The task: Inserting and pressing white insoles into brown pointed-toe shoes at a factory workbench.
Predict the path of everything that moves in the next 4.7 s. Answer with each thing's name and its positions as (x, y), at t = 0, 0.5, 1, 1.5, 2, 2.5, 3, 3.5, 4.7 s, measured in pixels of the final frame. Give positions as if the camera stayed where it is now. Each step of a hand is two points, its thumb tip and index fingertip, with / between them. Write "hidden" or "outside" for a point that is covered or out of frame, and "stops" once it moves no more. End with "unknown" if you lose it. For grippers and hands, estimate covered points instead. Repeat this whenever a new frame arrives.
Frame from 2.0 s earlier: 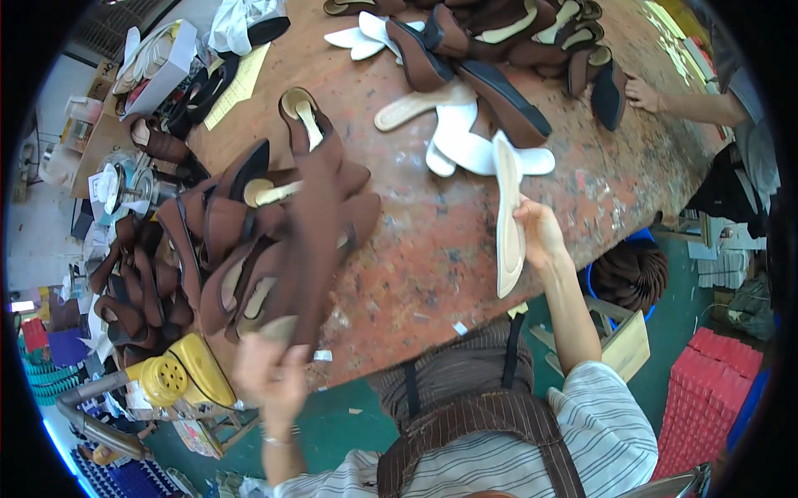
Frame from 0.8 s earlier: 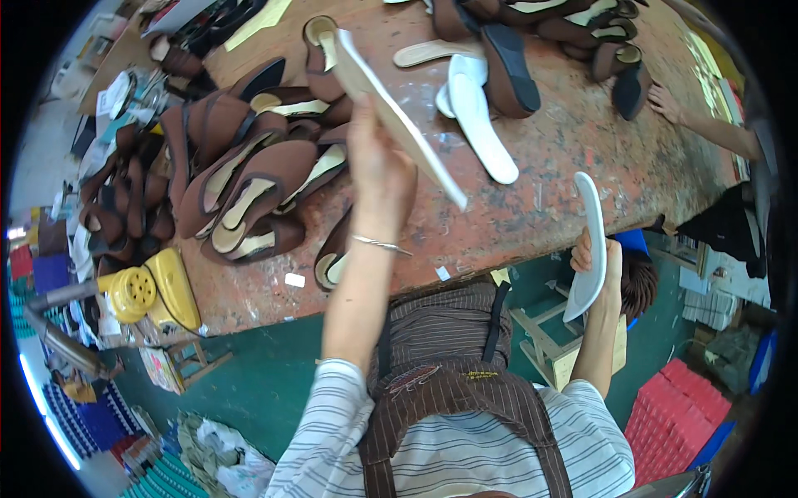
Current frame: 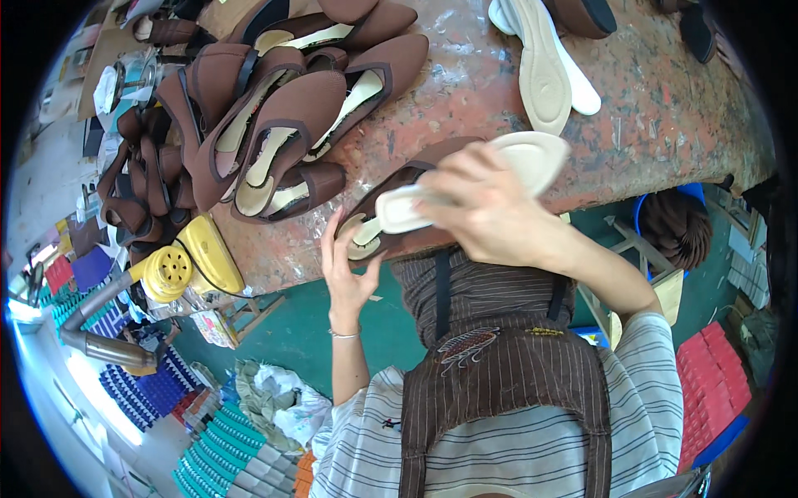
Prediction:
brown pointed-toe shoe: (397, 199) (387, 202) (383, 197) (385, 193) (437, 148) (434, 146) (437, 139) (119, 231) hidden
white and beige insole: (480, 181) (433, 197) (434, 194) (398, 173) (437, 200) (452, 227) (459, 226) hidden hidden
white and beige insole: (544, 65) (544, 65) (544, 65) (544, 65) (544, 65) (544, 65) (544, 65) (577, 55) (574, 135)
left hand: (387, 253)/(359, 229) (408, 262)/(312, 235) (373, 253)/(353, 219) (419, 242)/(385, 229) (490, 234)/(408, 211) (490, 231)/(408, 208) (489, 230)/(412, 203) (152, 311)/(132, 297) (203, 240)/(206, 216)
right hand: (449, 220)/(425, 199) (402, 249)/(383, 238) (389, 255)/(367, 242) (420, 167)/(412, 143) (456, 205)/(437, 175) (437, 185)/(445, 140) (431, 152)/(434, 136) (576, 64)/(601, 55) (616, 89)/(560, 70)

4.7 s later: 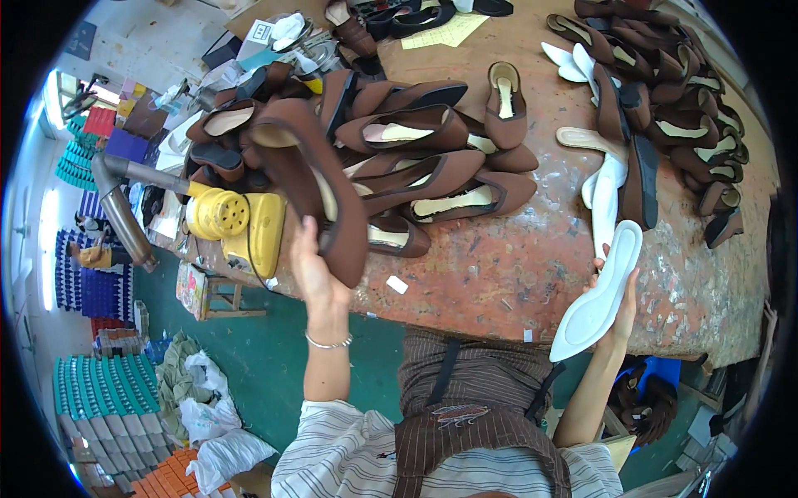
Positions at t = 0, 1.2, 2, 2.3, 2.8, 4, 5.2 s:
white and beige insole: (598, 293) (536, 307) (485, 307) (484, 300) (491, 280) (482, 330) hidden
white and beige insole: (607, 199) (607, 199) (607, 199) (607, 199) (607, 199) (607, 199) (615, 265)
brown pointed-toe shoe: (314, 187) (468, 291) (466, 287) (464, 289) (482, 288) (510, 259) hidden
left hand: (306, 215)/(316, 200) (429, 328)/(425, 312) (434, 329)/(420, 272) (421, 301)/(423, 294) (485, 333)/(460, 295) (504, 334)/(463, 287) (346, 61)/(342, 69)
right hand: (639, 268)/(609, 246) (503, 325)/(495, 308) (431, 327)/(418, 307) (449, 332)/(443, 317) (504, 254)/(509, 232) (494, 264)/(506, 247) (640, 281)/(633, 267)

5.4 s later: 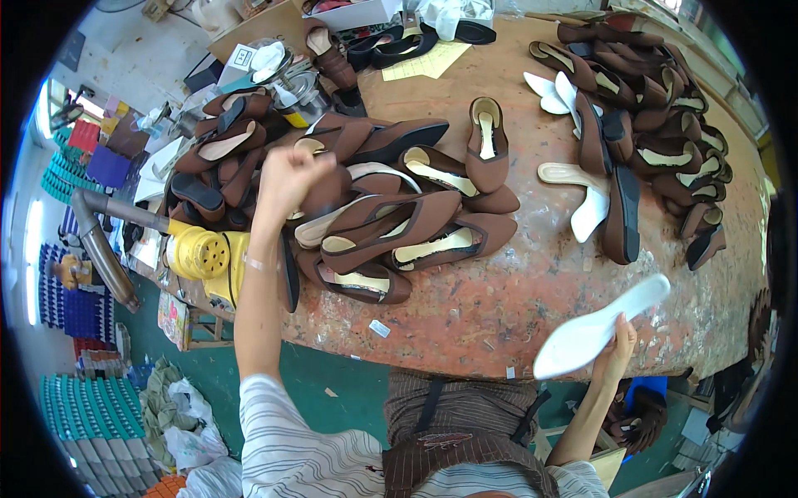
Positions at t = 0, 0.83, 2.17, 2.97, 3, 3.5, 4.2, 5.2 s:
white and beige insole: (601, 327) (581, 321) (459, 345) (455, 331) (457, 326) (470, 354) (477, 317) hidden
brown pointed-toe shoe: (322, 189) (351, 136) (437, 336) (438, 329) (438, 327) (483, 308) (483, 302) (178, 181)
left hand: (330, 163)/(318, 177) (366, 169)/(348, 124) (421, 377)/(366, 319) (411, 354)/(403, 332) (416, 355)/(405, 333) (479, 378)/(441, 340) (476, 370)/(442, 339) (167, 235)/(150, 228)
right hand: (622, 318)/(611, 319) (618, 305)/(595, 286) (417, 363)/(411, 346) (450, 362)/(443, 342) (452, 361)/(445, 342) (468, 368)/(465, 357) (452, 351)/(477, 320) (600, 229)/(595, 208)

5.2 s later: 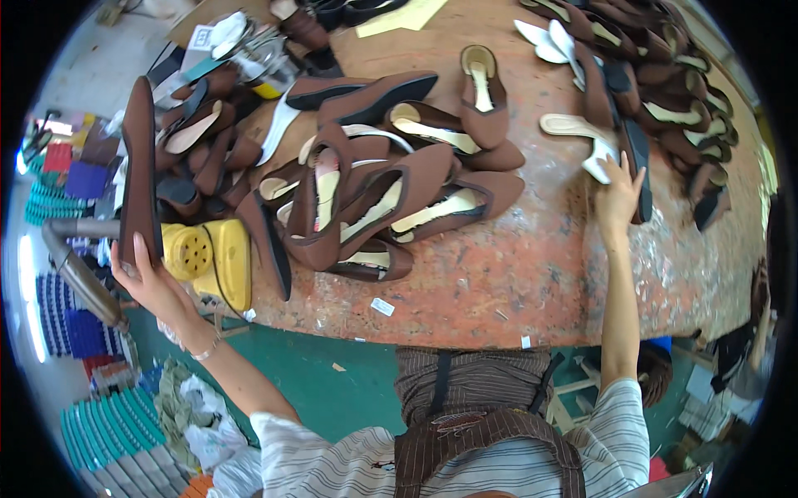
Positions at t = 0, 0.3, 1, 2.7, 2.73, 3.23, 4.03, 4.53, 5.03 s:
brown pointed-toe shoe: (320, 199) (320, 199) (320, 199) (439, 313) (439, 313) (428, 312) (440, 302) (434, 303) (484, 276)
white and beige insole: (574, 126) (626, 226) (676, 339) (519, 327) (521, 327) (488, 319) (465, 309) (458, 298) (481, 317)
white and beige insole: (600, 159) (567, 246) (553, 228) stops
left hand: (136, 244)/(120, 240) (478, 308)/(461, 200) (541, 211)/(507, 147) (398, 326)/(394, 325) (400, 325)/(395, 322) (418, 354)/(371, 319) (413, 352)/(389, 307) (428, 337)/(408, 320) (496, 345)/(445, 316)
right hand: (608, 182)/(602, 159) (639, 217)/(636, 192) (705, 315)/(695, 278) (539, 291)/(503, 291) (542, 291)/(507, 291) (459, 338)/(446, 322) (415, 347)/(390, 332) (458, 320)/(443, 304) (482, 336)/(477, 327)

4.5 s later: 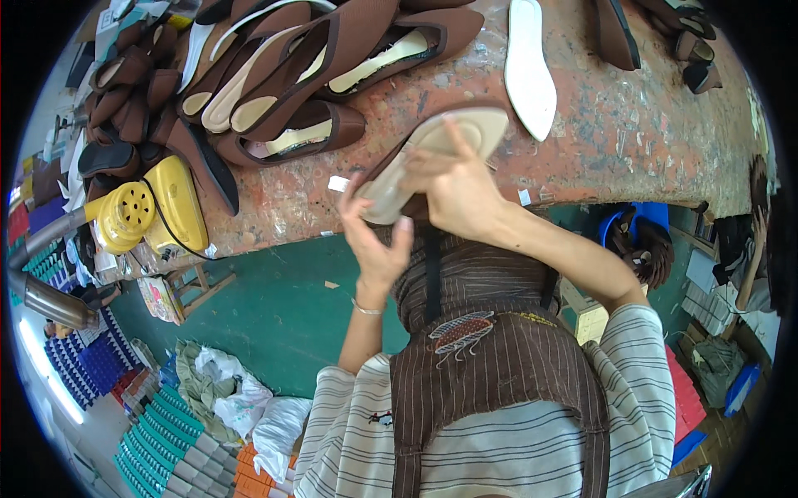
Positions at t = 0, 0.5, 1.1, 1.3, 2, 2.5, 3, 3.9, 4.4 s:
brown pointed-toe shoe: (401, 168) (457, 128) (454, 121) (463, 129) (99, 135) hidden hidden hidden hidden
brown pointed-toe shoe: (312, 65) (312, 65) (312, 65) (312, 65) (312, 65) (333, 65) (405, 174) (405, 161) (423, 162)
white and beige insole: (430, 159) (464, 174) (461, 204) (468, 208) hidden hidden hidden hidden hidden
white and beige insole: (529, 68) (529, 68) (529, 68) (529, 68) (529, 68) (584, 116) (509, 160) (449, 177) (444, 149)
left hand: (404, 213)/(375, 197) (489, 212)/(419, 181) (494, 214)/(417, 174) (498, 216)/(422, 175) (129, 232)/(101, 216) (325, 140)/(304, 133) (395, 213)/(359, 180) (400, 232)/(354, 172) (425, 220)/(396, 190)
right hand: (436, 184)/(413, 168) (470, 198)/(461, 187) (444, 153)/(447, 123) (448, 155)/(452, 127) (542, 53)/(562, 40) (595, 88)/(593, 69) (468, 187)/(449, 167) (391, 231)/(362, 215) (449, 169)/(434, 143)

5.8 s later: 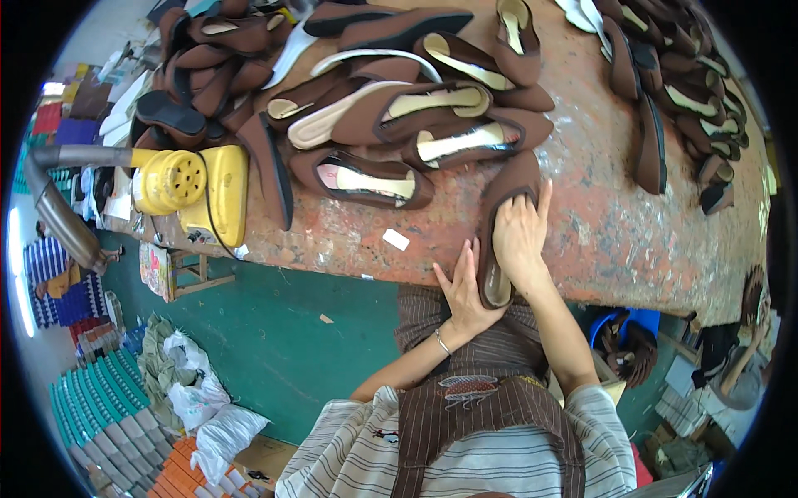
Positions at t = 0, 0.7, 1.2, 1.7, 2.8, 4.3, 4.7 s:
brown pointed-toe shoe: (505, 218) (146, 81) hidden hidden hidden hidden hidden
brown pointed-toe shoe: (267, 171) (267, 171) (269, 216) (490, 237) (451, 236) (521, 220) (533, 212)
white and beige insole: (334, 117) (330, 122) (603, 120) (601, 225) (482, 250) hidden hidden
left hand: (513, 291)/(467, 246) (168, 139)/(130, 149) (308, 243)/(266, 177) (474, 287)/(476, 253) (427, 268)/(422, 236) (529, 290)/(484, 240) (534, 284)/(485, 238)
right hand: (502, 215)/(511, 205) (343, 117)/(341, 102) (634, 71)/(595, 41) (601, 237)/(602, 201) (428, 279)/(410, 261) (518, 221)/(526, 195) (540, 200)/(540, 184)

